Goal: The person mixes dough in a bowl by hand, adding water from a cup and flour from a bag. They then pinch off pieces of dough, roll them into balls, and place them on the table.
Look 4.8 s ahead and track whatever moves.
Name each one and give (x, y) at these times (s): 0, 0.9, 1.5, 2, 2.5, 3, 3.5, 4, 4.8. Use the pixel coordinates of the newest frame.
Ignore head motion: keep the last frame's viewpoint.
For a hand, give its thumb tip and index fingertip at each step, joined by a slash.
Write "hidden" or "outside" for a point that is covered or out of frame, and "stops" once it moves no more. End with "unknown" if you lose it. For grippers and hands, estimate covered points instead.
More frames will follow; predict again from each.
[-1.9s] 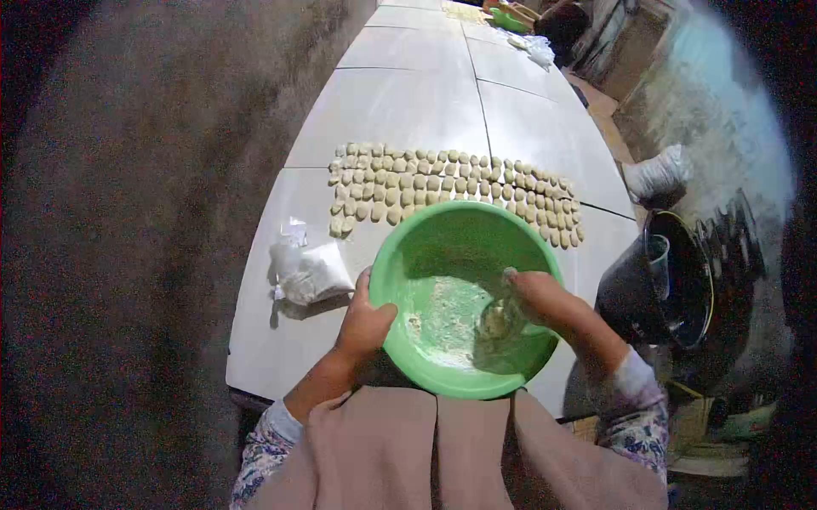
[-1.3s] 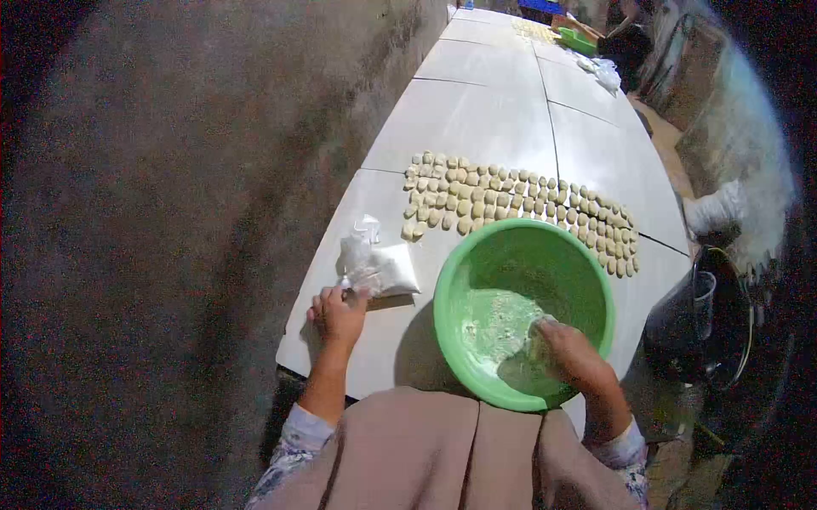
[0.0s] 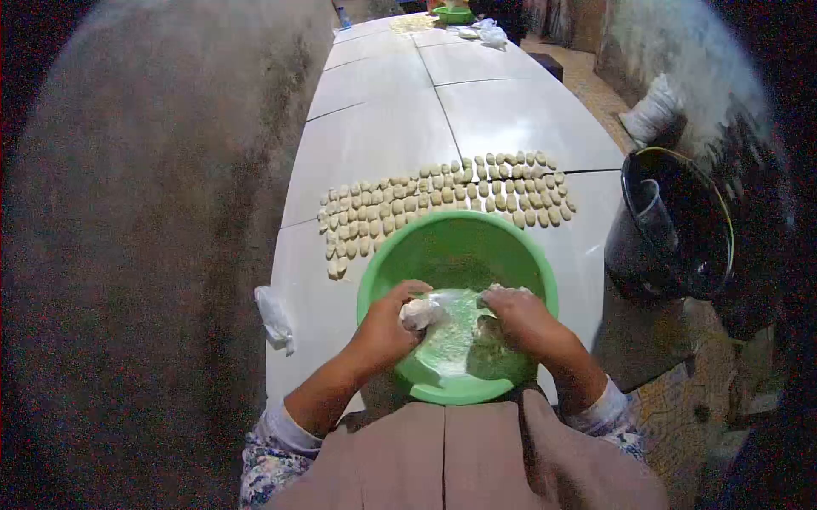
plastic bag of flour: (417, 317) (438, 315) (435, 309) (433, 315) (435, 320) (431, 314) (427, 294) (426, 291) (371, 267)
left hand: (429, 328)/(429, 286) (429, 319)/(435, 307) (450, 306)/(433, 306) (448, 324)/(429, 301) (440, 331)/(435, 318) (448, 315)/(437, 294) (417, 283)/(419, 277) (409, 280)/(411, 276) (323, 244)/(336, 235)

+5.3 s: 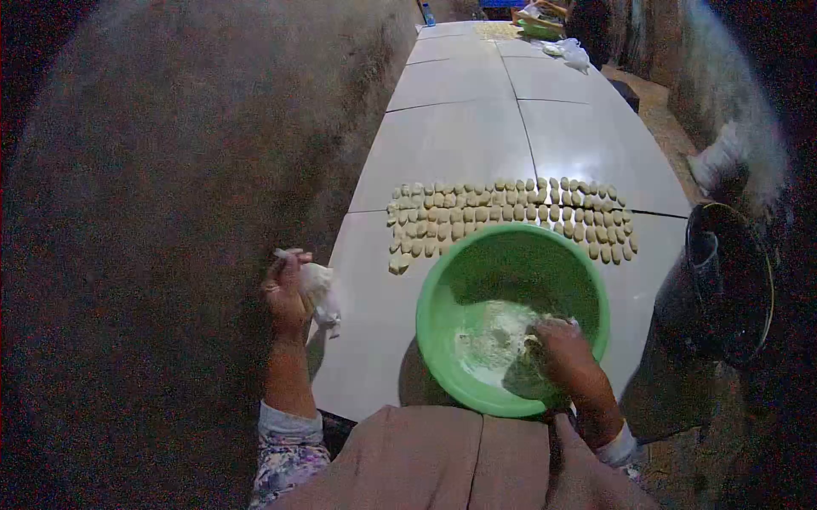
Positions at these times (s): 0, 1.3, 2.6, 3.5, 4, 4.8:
plastic bag of flour: (315, 286) (366, 322) stops
lump of dough: (535, 351) (514, 366) (482, 373) (481, 379) (484, 372) (495, 348)
left hand: (289, 253)/(298, 249) (436, 332)/(400, 291) (425, 338)/(405, 286) (433, 331)/(412, 275) (432, 335)/(415, 282) (437, 339)/(426, 285)
right hand: (536, 342)/(535, 334) (515, 360)/(511, 349) (488, 375)/(481, 364) (485, 375)/(478, 369) (485, 371)/(480, 357) (501, 332)/(503, 325)

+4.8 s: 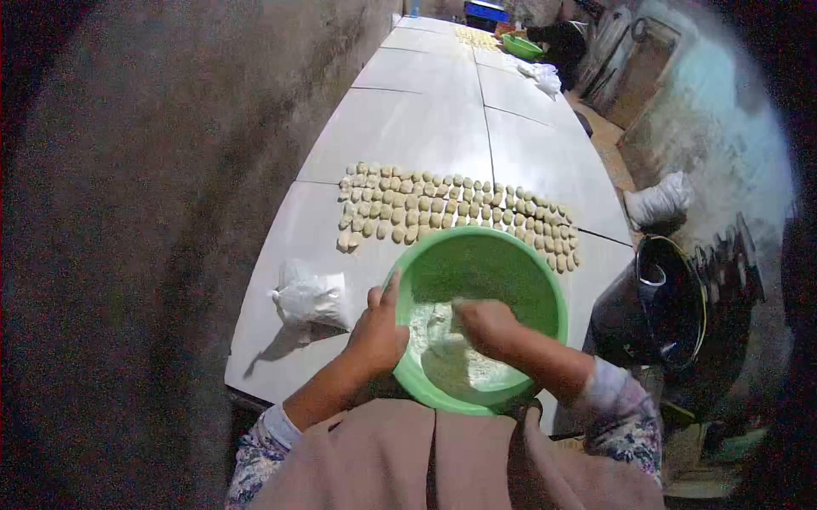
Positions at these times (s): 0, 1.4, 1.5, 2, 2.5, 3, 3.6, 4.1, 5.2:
lump of dough: (453, 338) (441, 356) (437, 332) (469, 368) (430, 351) (420, 333) (471, 362) (481, 372) (472, 349)
right hand: (461, 322)/(461, 315) (445, 356)/(446, 346) (441, 335)/(442, 326) (473, 364)/(473, 355) (430, 355)/(429, 347) (423, 345)/(412, 331) (470, 362)/(466, 350) (494, 348)/(485, 340) (471, 347)/(471, 337)

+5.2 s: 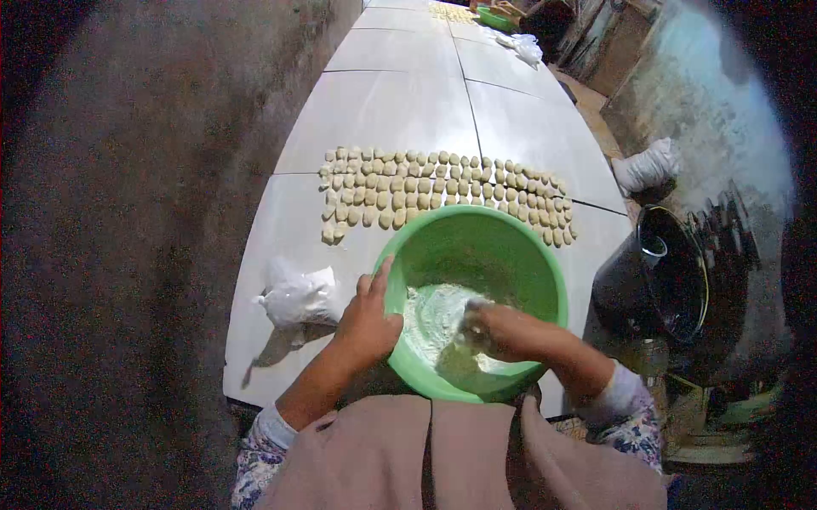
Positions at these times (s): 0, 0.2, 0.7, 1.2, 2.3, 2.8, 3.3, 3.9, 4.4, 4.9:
lump of dough: (474, 337) (487, 356) (437, 331) (465, 356) (439, 281) (443, 356) (438, 321) (424, 333) (431, 352) (445, 349)
left hand: (390, 316)/(382, 254) (393, 314)/(387, 253) (394, 313)/(389, 252) (397, 314)/(389, 250) (394, 296)/(382, 254) (389, 303)/(395, 268) (393, 302)/(398, 271) stops
right hand: (472, 335)/(472, 324) (495, 350)/(491, 340) (443, 343)/(430, 319) (474, 359)/(467, 351) (443, 294)/(427, 270) (452, 359)/(454, 360) (443, 314)/(438, 304) (434, 335)/(413, 322) (427, 357)/(430, 349) (461, 369)/(439, 351)

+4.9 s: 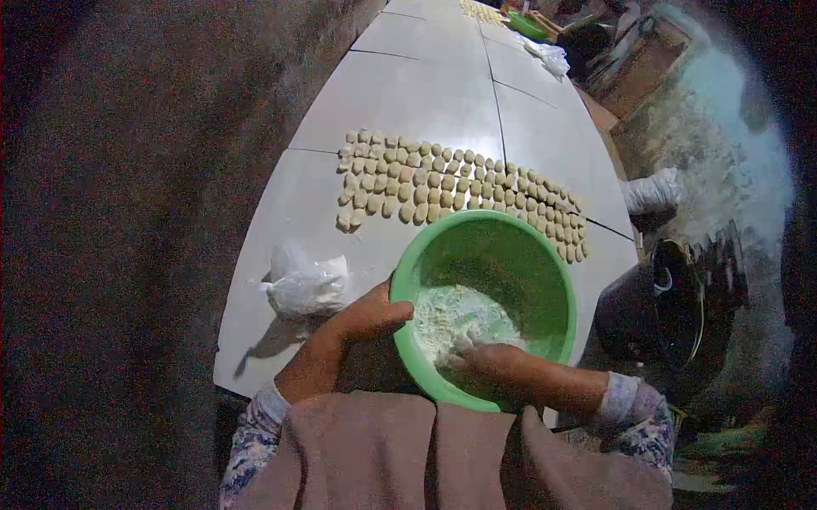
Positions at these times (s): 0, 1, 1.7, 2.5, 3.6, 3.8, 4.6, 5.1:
lump of dough: (460, 356) (455, 365) (431, 348) (431, 338) (430, 331) (441, 296) (446, 320) (465, 295)
left hand: (412, 308)/(419, 275) (402, 312)/(412, 283) (401, 308)/(411, 292) (404, 304)/(413, 291) (405, 306)/(410, 298) stops
right hand: (474, 378)/(453, 358) (472, 393)/(463, 371) (429, 345)/(426, 338) (437, 349)/(436, 335) (424, 331)/(418, 332) (444, 295)/(439, 285) (447, 324)/(445, 311) (465, 296)/(457, 271)

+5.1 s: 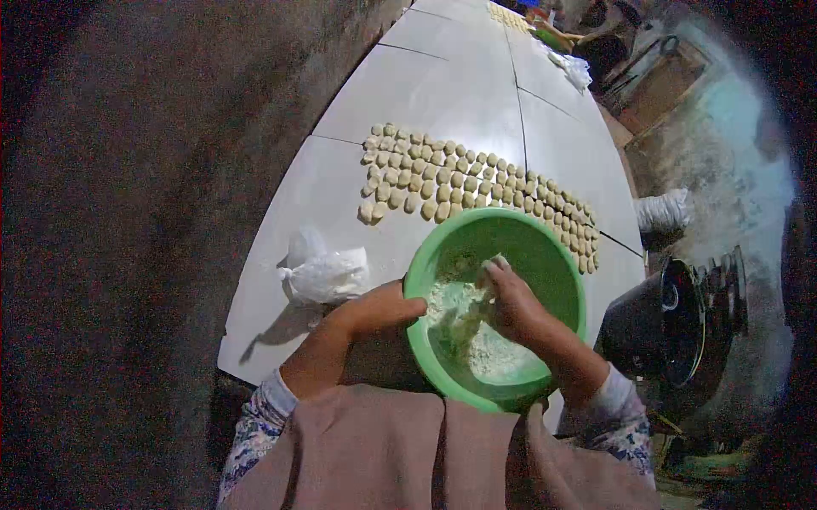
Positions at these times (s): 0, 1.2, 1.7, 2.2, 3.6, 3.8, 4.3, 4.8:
green plastic mixing bowl: (495, 310) (493, 308) (492, 304) (492, 307) (494, 308) (492, 311) (523, 314) (523, 314)
lump of dough: (484, 296) (462, 318) (482, 353) (457, 313) (483, 364) (497, 331) (515, 310) (510, 301)
left hand: (425, 305)/(429, 296) (427, 299)/(429, 292) (423, 301)/(427, 297) (425, 299)/(429, 289) (426, 305)/(430, 290) (417, 303)/(420, 282) (491, 316)/(494, 253) (513, 284)/(500, 258)
right hand: (483, 297)/(477, 271) (463, 323)/(460, 311) (492, 358)/(480, 334) (457, 303)/(449, 305) (474, 367)/(482, 364) (488, 335)/(491, 325) (506, 311)/(500, 298) (513, 308)/(516, 292)

